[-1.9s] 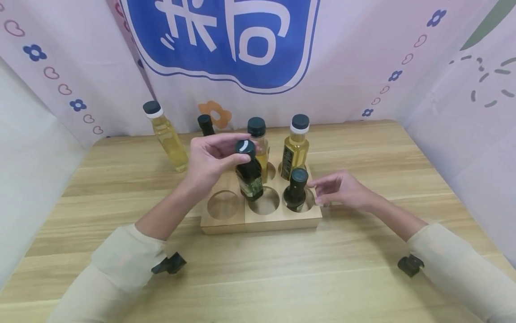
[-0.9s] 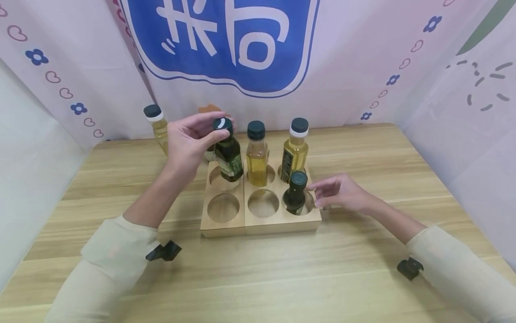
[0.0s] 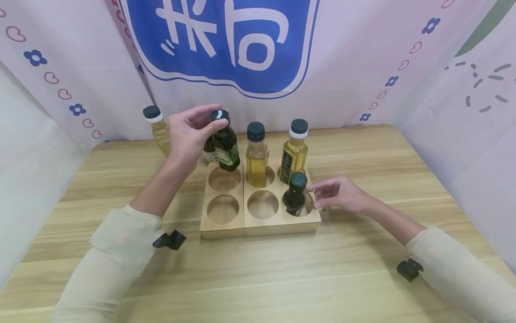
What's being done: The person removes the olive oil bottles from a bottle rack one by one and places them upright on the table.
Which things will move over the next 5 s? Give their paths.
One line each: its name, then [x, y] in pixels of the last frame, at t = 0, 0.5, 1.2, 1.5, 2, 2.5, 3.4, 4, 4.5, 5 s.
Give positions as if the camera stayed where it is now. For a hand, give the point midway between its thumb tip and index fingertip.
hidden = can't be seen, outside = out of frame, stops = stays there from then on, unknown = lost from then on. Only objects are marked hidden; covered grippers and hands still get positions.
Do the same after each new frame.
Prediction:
dark green square olive oil bottle: [226, 144] [227, 138] [232, 135] [232, 135] [233, 138] [235, 141] [233, 143] [235, 144] [239, 150] [239, 150]
left hand: [217, 113] [217, 110] [223, 110] [225, 111] [227, 116] [227, 119] [227, 123] [228, 123] [228, 119] [232, 112]

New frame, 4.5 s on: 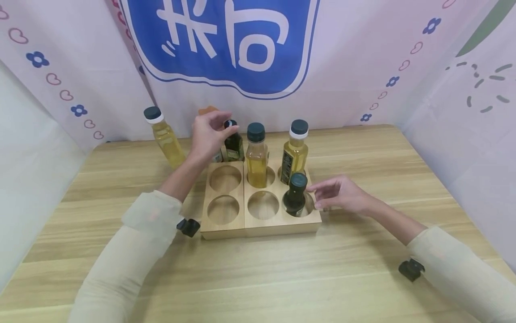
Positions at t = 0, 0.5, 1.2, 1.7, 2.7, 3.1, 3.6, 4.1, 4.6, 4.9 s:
clear yellow oil bottle with dark cap: [257, 157] [257, 157] [257, 157] [257, 157] [258, 155] [258, 152] [259, 150] [258, 147] [256, 143] [257, 139]
left hand: [228, 120] [232, 113] [252, 126] [254, 130] [253, 127] [253, 122] [254, 116] [252, 110] [250, 103] [251, 99]

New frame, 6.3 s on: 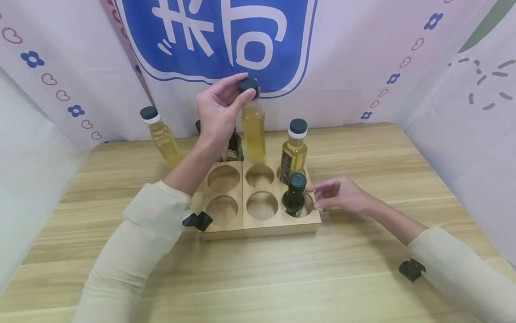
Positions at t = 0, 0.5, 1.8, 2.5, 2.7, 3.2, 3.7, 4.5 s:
left hand: [244, 83] [248, 83] [254, 94] [253, 98] stops

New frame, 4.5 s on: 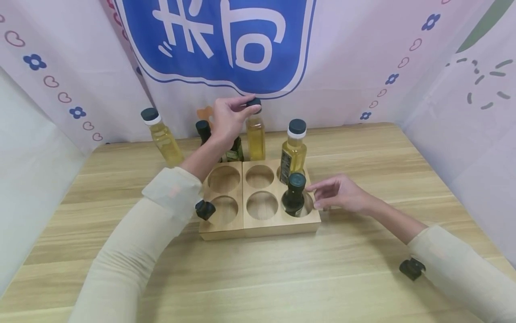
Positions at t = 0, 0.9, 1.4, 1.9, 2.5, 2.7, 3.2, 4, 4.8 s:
left hand: [251, 100] [236, 103] [223, 160] [210, 182] stops
right hand: [304, 199] [304, 199] [304, 199] [307, 190] [293, 181] [287, 184] [283, 188] [283, 187] [287, 183]

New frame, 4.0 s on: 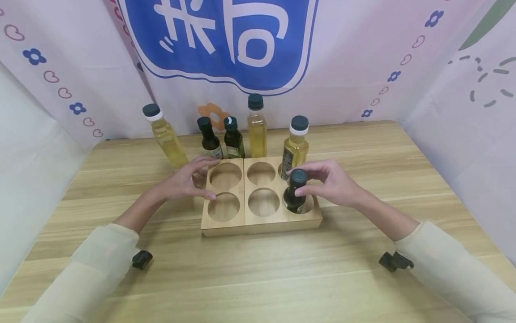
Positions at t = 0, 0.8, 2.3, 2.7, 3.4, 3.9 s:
dark round olive oil bottle with white label: [295, 191] [297, 188] [324, 164] [327, 157] [331, 151] [330, 149]
right hand: [285, 184] [288, 180] [318, 138] [324, 133] [327, 126] [326, 127]

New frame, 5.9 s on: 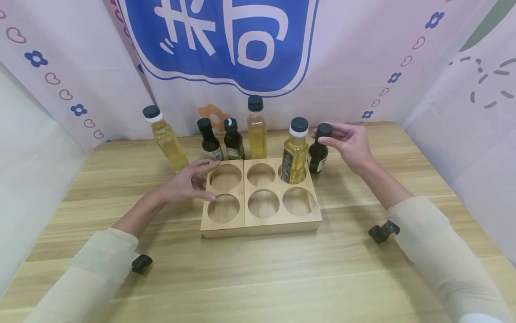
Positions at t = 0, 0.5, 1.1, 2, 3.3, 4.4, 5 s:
dark round olive oil bottle with white label: [319, 150] [316, 147] [310, 142] hidden [288, 137] stops
right hand: [310, 132] [308, 130] [301, 126] [292, 126] [294, 119] [298, 125] [285, 133]

